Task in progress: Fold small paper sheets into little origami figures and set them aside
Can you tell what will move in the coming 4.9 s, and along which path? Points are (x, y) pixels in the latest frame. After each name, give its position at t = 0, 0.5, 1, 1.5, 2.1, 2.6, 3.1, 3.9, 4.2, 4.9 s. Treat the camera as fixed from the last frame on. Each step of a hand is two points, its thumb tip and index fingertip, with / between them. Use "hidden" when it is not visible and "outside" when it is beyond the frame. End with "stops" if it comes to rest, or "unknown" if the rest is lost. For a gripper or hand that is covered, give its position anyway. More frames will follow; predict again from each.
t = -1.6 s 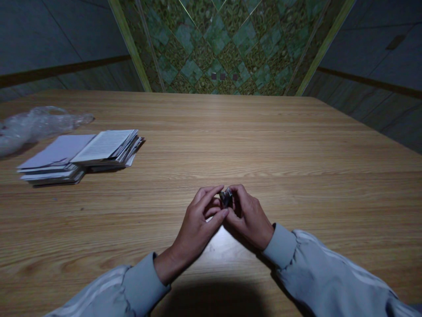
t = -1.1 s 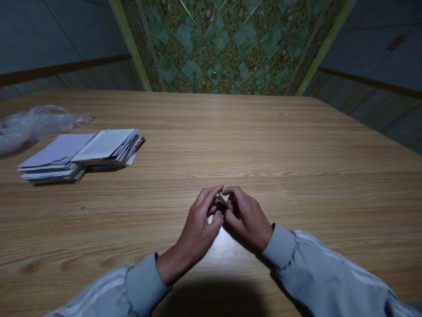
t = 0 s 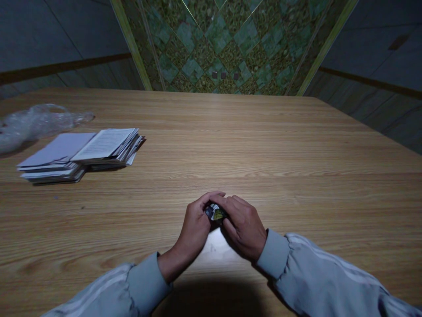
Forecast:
small green printed folded paper: (215, 212) (221, 209) (222, 209) (219, 206) (218, 201) (220, 199) (218, 200) (218, 198) (222, 198) (225, 206)
left hand: (220, 209)/(225, 198) (224, 206)/(227, 196) (218, 198)/(225, 195) (221, 206)/(216, 191) (220, 202)/(210, 182) (222, 207)/(211, 182) (225, 209)/(212, 184) (223, 207)/(213, 186) (219, 199)/(217, 190) (225, 206)/(224, 205)
right hand: (226, 215)/(209, 199) (231, 209)/(214, 196) (229, 206)/(214, 194) (227, 203)/(219, 197) (219, 212)/(222, 190) (222, 206)/(224, 189) (219, 213)/(217, 188) (222, 208)/(222, 192) (223, 206)/(224, 191) (224, 201)/(229, 204)

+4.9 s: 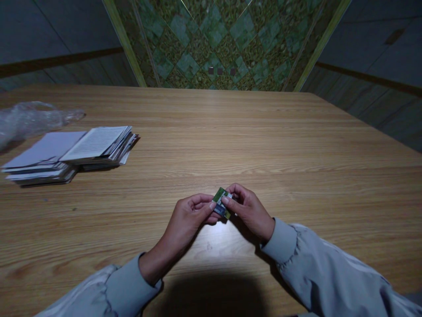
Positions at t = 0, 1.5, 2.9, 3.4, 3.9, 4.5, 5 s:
small green printed folded paper: (222, 203) (229, 213) (224, 207) (223, 217) (222, 215) (222, 224) (223, 228)
left hand: (221, 203)/(221, 202) (219, 247)/(235, 225) (222, 213)/(224, 209) (222, 212)/(225, 212) (224, 213)/(226, 210) (226, 211)/(225, 218) (227, 215)/(226, 221)
right hand: (221, 198)/(226, 201) (237, 229)/(235, 223) (230, 211)/(226, 211) (224, 214)/(229, 215) (230, 212)/(228, 207) (228, 219)/(227, 217) (232, 219)/(227, 221)

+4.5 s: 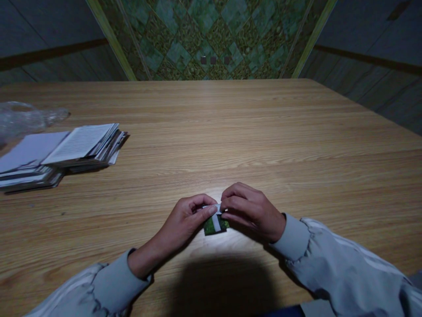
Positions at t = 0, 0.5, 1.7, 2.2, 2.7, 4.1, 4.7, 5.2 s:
small green printed folded paper: (216, 221) (217, 225) (219, 228) (223, 221) (226, 214) stops
left hand: (220, 207)/(219, 214) (220, 211)/(221, 217) (222, 220)/(222, 219) (216, 215)/(215, 222) (218, 221)/(223, 212) (214, 268)/(234, 224) (204, 270)/(225, 227) (210, 268)/(224, 224)
right hand: (222, 216)/(221, 213) (225, 216)/(220, 217) (220, 211)/(221, 211) (227, 203)/(229, 207) (226, 198)/(223, 202) (241, 227)/(227, 215) (236, 224)/(228, 216) (231, 224)/(227, 215)

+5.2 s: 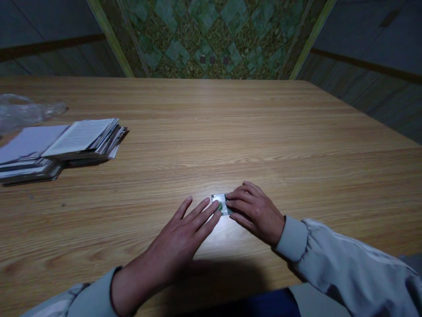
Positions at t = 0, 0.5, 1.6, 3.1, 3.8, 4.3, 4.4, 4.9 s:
small green printed folded paper: (222, 205) (216, 209) (214, 215) (208, 212) stops
left hand: (209, 257)/(222, 215) (205, 233)/(212, 206) (208, 232)/(214, 211) (199, 213)/(200, 213) (198, 209)/(196, 214) stops
right hand: (228, 214)/(225, 207) (222, 236)/(217, 221) (218, 218)/(217, 218) (213, 209)/(219, 212) (213, 205)/(219, 208) (212, 205)/(219, 207) stops

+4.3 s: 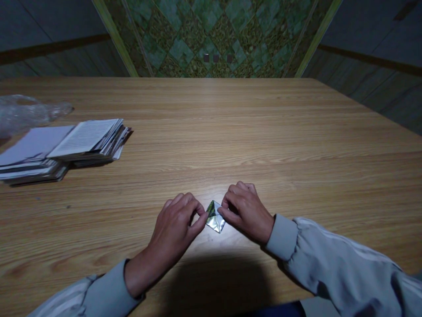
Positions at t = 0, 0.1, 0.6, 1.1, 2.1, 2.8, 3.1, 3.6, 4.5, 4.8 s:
small green printed folded paper: (215, 217) (215, 216) (216, 216) (216, 216) (214, 253) (217, 212) (218, 194) (222, 198) (215, 222) (215, 221)
left hand: (203, 212)/(200, 217) (205, 212)/(200, 217) (206, 212)/(199, 218) (195, 232)/(212, 222) (196, 302)/(220, 272) (207, 295)/(221, 302) (212, 194)/(205, 187) (217, 198)/(211, 191) (216, 212)/(220, 203) (211, 213)/(213, 218)
right hand: (218, 209)/(225, 211) (218, 209)/(225, 210) (217, 208)/(228, 209) (216, 208)/(227, 210) (216, 270)/(210, 248) (208, 282)/(217, 293) (218, 186)/(217, 199) (215, 196)/(222, 202) (221, 218)/(222, 220) (219, 222)/(219, 219)

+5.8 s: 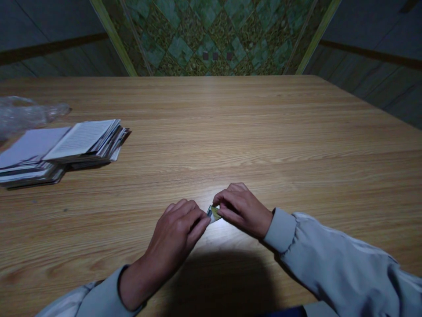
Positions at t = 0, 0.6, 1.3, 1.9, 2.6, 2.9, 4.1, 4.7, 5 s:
small green printed folded paper: (214, 214) (213, 214) (213, 213) (215, 216) (209, 218) (207, 218) (216, 190) (211, 197) (211, 197)
left hand: (208, 218)/(203, 225) (207, 217)/(201, 222) (199, 233)/(213, 224) (193, 251)/(209, 229) (185, 254)/(206, 229) (180, 257)/(202, 232) (214, 204)/(206, 189) (213, 203)/(205, 197) (214, 203)/(205, 197)
right hand: (215, 209)/(215, 207) (214, 210)/(216, 207) (214, 209)/(219, 206) (218, 207)/(225, 191) (226, 241)/(209, 220) (225, 240)/(208, 221) (222, 196)/(214, 194) (216, 206)/(204, 196) (215, 204)/(204, 195)

